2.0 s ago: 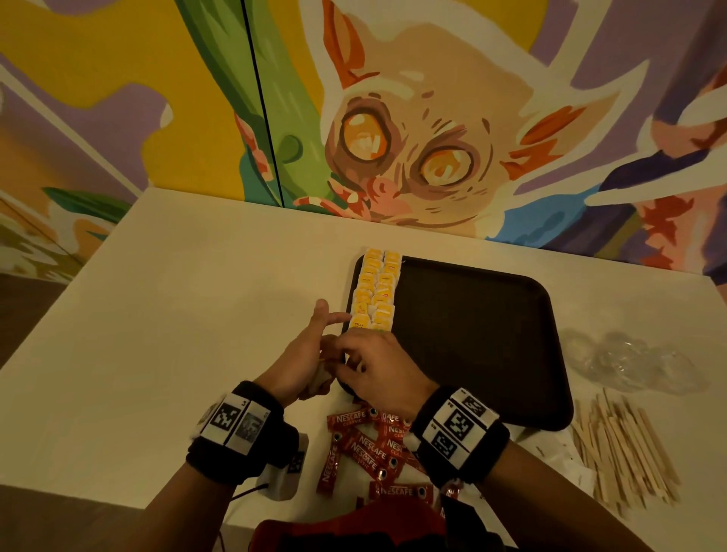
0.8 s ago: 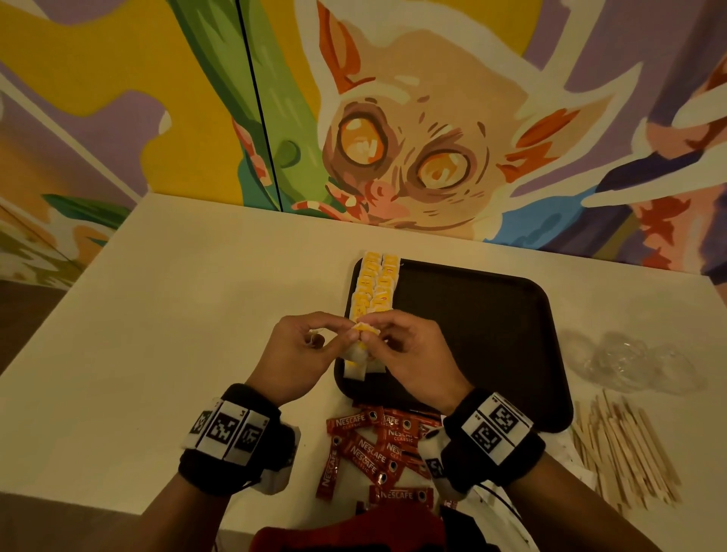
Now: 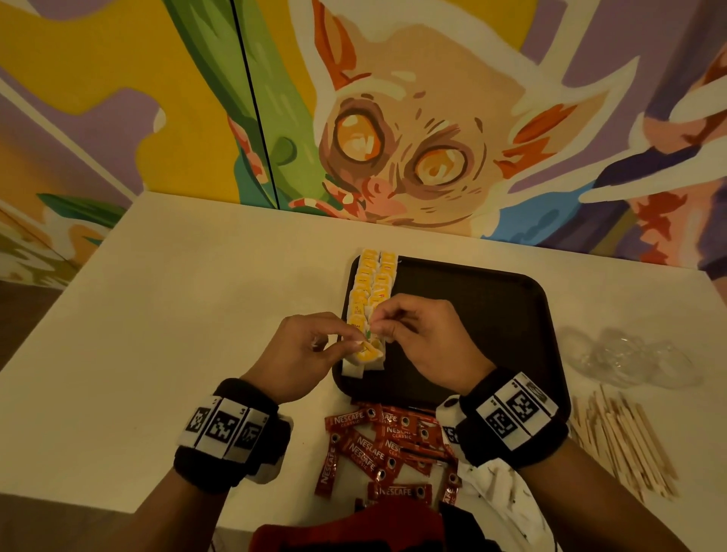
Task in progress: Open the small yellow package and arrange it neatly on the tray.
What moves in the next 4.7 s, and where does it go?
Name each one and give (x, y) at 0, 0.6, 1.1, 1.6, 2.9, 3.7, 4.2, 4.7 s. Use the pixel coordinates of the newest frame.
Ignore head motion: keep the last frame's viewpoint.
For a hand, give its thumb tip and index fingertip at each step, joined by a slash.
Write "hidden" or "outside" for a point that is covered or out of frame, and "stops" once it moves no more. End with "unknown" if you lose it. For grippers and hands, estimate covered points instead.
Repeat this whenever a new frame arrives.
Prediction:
yellow-tagged tea bag: (367, 351) (365, 331) (377, 364) (373, 362) hidden hidden hidden hidden
yellow-tagged tea bag: hidden hidden hidden (307, 377) (359, 352) (354, 351) (355, 364) (355, 369)
left hand: (360, 343)/(367, 341) (354, 325)/(358, 322) (315, 308)/(342, 323) (285, 305)/(327, 322) (342, 337)/(339, 318) (343, 332)/(339, 320) (350, 355)/(352, 351) (342, 357)/(342, 349)
right hand: (375, 324)/(368, 323) (373, 337)/(362, 326) (377, 359)/(377, 360) (375, 343)/(381, 336) (366, 343)/(364, 333) (357, 343)/(348, 340) (358, 362)/(356, 360) (354, 369)/(356, 370)

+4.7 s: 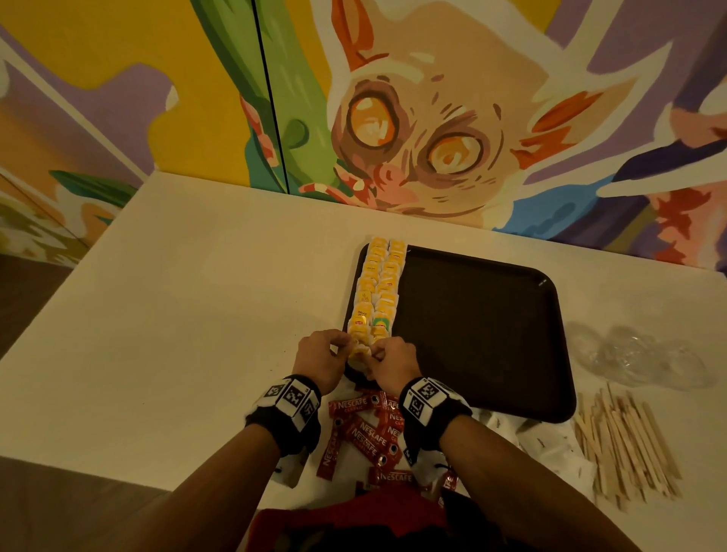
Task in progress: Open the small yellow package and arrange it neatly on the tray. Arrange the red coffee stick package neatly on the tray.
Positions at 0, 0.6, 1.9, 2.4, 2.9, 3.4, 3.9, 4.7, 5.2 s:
red Nescafe coffee stick: hidden hidden (420, 365) (434, 279) (430, 261) stops
red Nescafe coffee stick: hidden (356, 405) (374, 376) (382, 312) (389, 300) (389, 298) (388, 299) (403, 271) (404, 307)
left hand: (348, 343)/(348, 335) (351, 418)/(345, 380) (368, 378)/(366, 358) (371, 314)/(370, 308) (378, 301)/(378, 298) (377, 301)/(378, 296) (377, 301)/(376, 297) (387, 281)/(387, 280) (392, 281)/(396, 281)
right hand: (359, 356)/(361, 357) (391, 388)/(392, 379) (442, 376)/(438, 364) (455, 285)/(450, 279) (447, 259)/(442, 259) (435, 260)/(449, 258) (439, 264)/(440, 260) (396, 272)/(391, 266) (395, 304)/(390, 298)

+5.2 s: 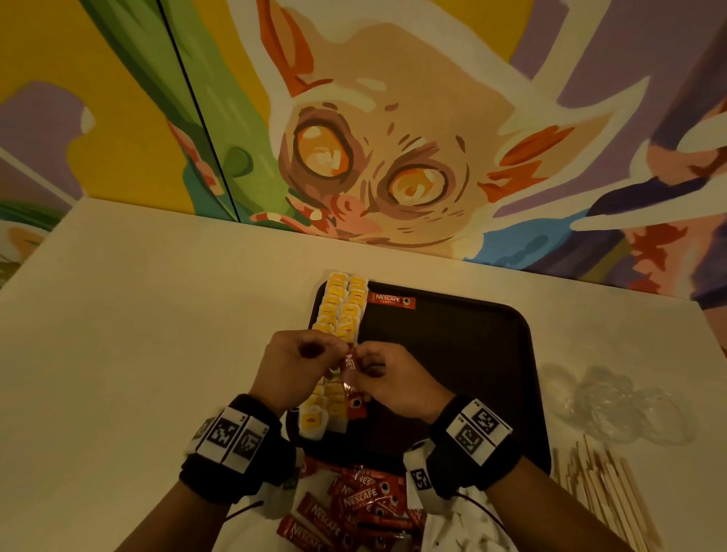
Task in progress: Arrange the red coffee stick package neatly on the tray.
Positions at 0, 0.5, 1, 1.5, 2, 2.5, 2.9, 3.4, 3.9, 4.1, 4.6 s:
red Nescafe coffee stick: (353, 381) (369, 322) (391, 312) stops
red Nescafe coffee stick: hidden hidden hidden hidden hidden hidden hidden hidden (377, 472) (378, 464) (373, 448)
red Nescafe coffee stick: hidden hidden hidden hidden hidden hidden hidden hidden (328, 485) (325, 466) (332, 475)
left hand: (341, 345)/(346, 345) (333, 336)/(335, 337) (327, 360)/(330, 362) (313, 377)/(318, 379) (311, 409)/(316, 411) (350, 516)/(358, 474) (354, 533)/(360, 471) (340, 508)/(351, 479) (333, 482)/(337, 465) (335, 453)/(337, 458) (346, 438)/(353, 442)
right hand: (345, 373)/(338, 366) (395, 326)/(390, 318) (414, 312)/(415, 316) (407, 309)/(413, 317) (414, 315)/(416, 328) (392, 461)/(390, 460) (374, 532)/(372, 476) (364, 512)/(362, 481) (370, 466)/(366, 471) (367, 454)/(355, 466) (361, 436)/(351, 438)

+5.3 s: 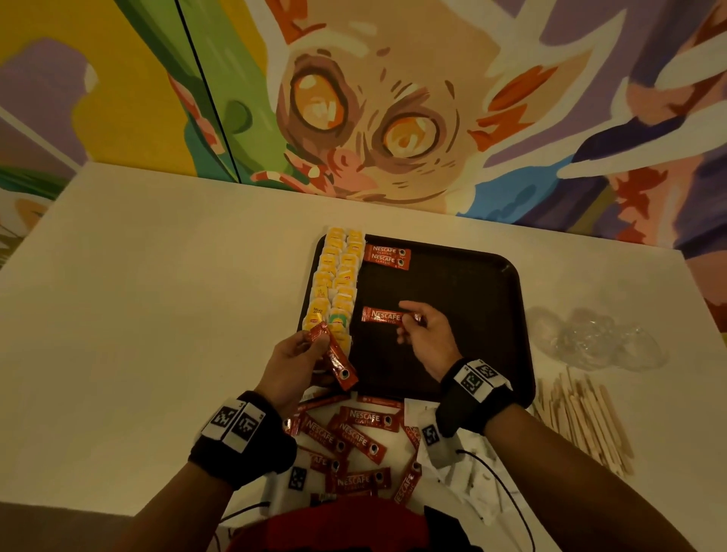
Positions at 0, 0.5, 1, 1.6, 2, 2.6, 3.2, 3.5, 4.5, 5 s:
red Nescafe coffee stick: (390, 316) (388, 276) (384, 272) stops
red Nescafe coffee stick: (336, 357) (340, 345) (341, 349) (343, 341) (356, 343) (367, 301) (385, 287) (384, 280) stops
red Nescafe coffee stick: hidden hidden hidden hidden (344, 351) (322, 311) (322, 310) (318, 314) (316, 312) (330, 317)
left hand: (325, 334)/(334, 335) (329, 318)/(338, 319) (331, 320)/(340, 323) (331, 317)/(339, 316) (346, 317)/(356, 313) (338, 304)/(338, 308) (338, 302)/(338, 305) (336, 307)/(337, 307) (331, 308)/(333, 318) (317, 284)/(336, 286)
right hand: (406, 315)/(400, 301) (400, 275)/(405, 272) (400, 267)/(405, 274) (403, 264)/(409, 270) (348, 315)/(343, 306) (388, 296)/(386, 290) (409, 288)/(409, 286) (400, 280)/(404, 283) (404, 275)/(411, 277) (343, 291)/(340, 297)

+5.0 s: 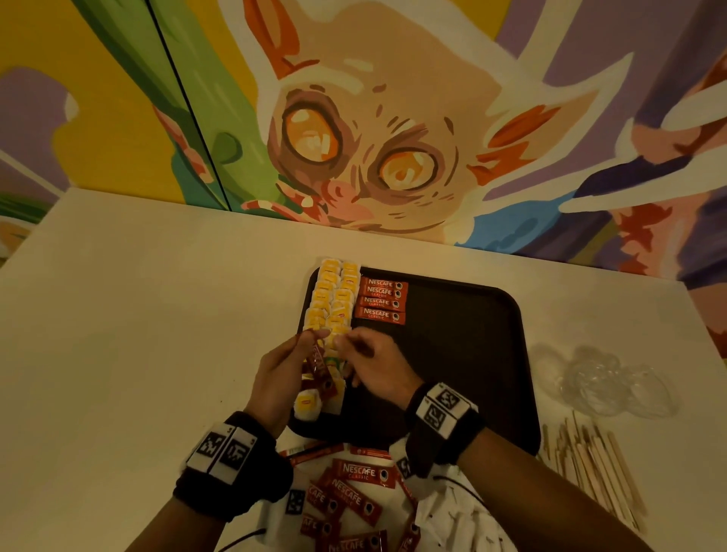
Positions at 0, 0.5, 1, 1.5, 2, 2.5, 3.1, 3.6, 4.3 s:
red Nescafe coffee stick: (321, 369) (346, 352) (384, 327) (380, 326) stops
red Nescafe coffee stick: (363, 472) (363, 472) (363, 472) (363, 472) (363, 472) (363, 472) (348, 491) (353, 471) (343, 433)
red Nescafe coffee stick: hidden hidden hidden hidden hidden (302, 527) (294, 491) (287, 460) (315, 449)
red Nescafe coffee stick: hidden hidden hidden (272, 487) (272, 487) (262, 492) (276, 495) (274, 477) (297, 441)
left hand: (308, 332)/(329, 333) (319, 353)/(322, 351) (325, 378)/(330, 377) (312, 390)/(318, 391) (311, 397)/(316, 401) (278, 497)/(278, 452) (286, 499)/(286, 476) (290, 474)/(293, 462) (318, 428)/(325, 430)
right hand: (336, 338)/(333, 343) (370, 355)/(363, 353) (407, 331)/(406, 329) (396, 332)/(395, 339) (398, 331)/(398, 335) (373, 449)/(370, 443) (351, 505)/(351, 462) (358, 476)/(347, 455) (357, 437)/(343, 418)

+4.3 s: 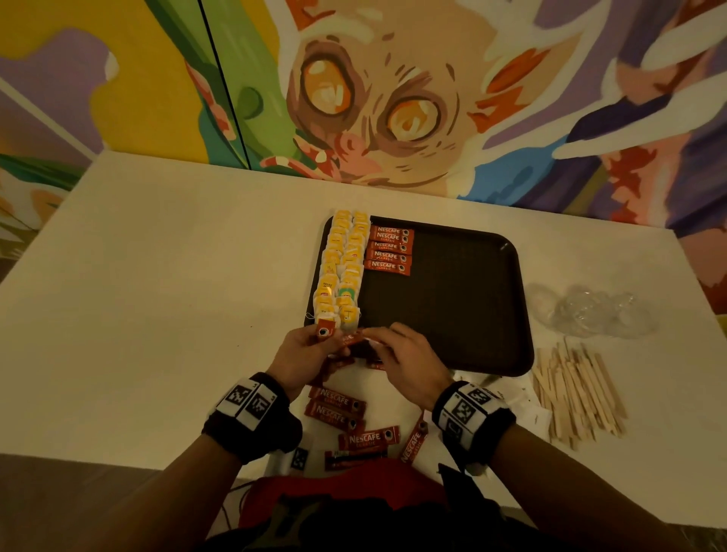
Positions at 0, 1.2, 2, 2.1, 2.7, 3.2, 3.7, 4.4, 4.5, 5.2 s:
red Nescafe coffee stick: (361, 338) (388, 277) stops
red Nescafe coffee stick: (338, 347) (345, 316) (341, 315) (341, 315) (345, 308) (350, 313) (362, 308) (386, 285) stops
red Nescafe coffee stick: (325, 333) (323, 311) (318, 310) (318, 309) (319, 305) (329, 304) (318, 297) (314, 311) stops
left hand: (341, 331)/(345, 336) (337, 313)/(340, 308) (335, 313)/(338, 308) (335, 312)/(338, 308) (335, 307)/(339, 305) (345, 312)/(346, 307) (341, 303)/(342, 305) (335, 311)/(334, 318) stops
right hand: (374, 340)/(361, 328) (403, 277)/(411, 273) (402, 276)/(411, 273) (402, 275)/(411, 272) (406, 267)/(409, 266) (366, 307)/(361, 303) (386, 308)/(381, 302) (403, 289)/(405, 288) (402, 289)/(403, 287) (399, 281)/(412, 287)

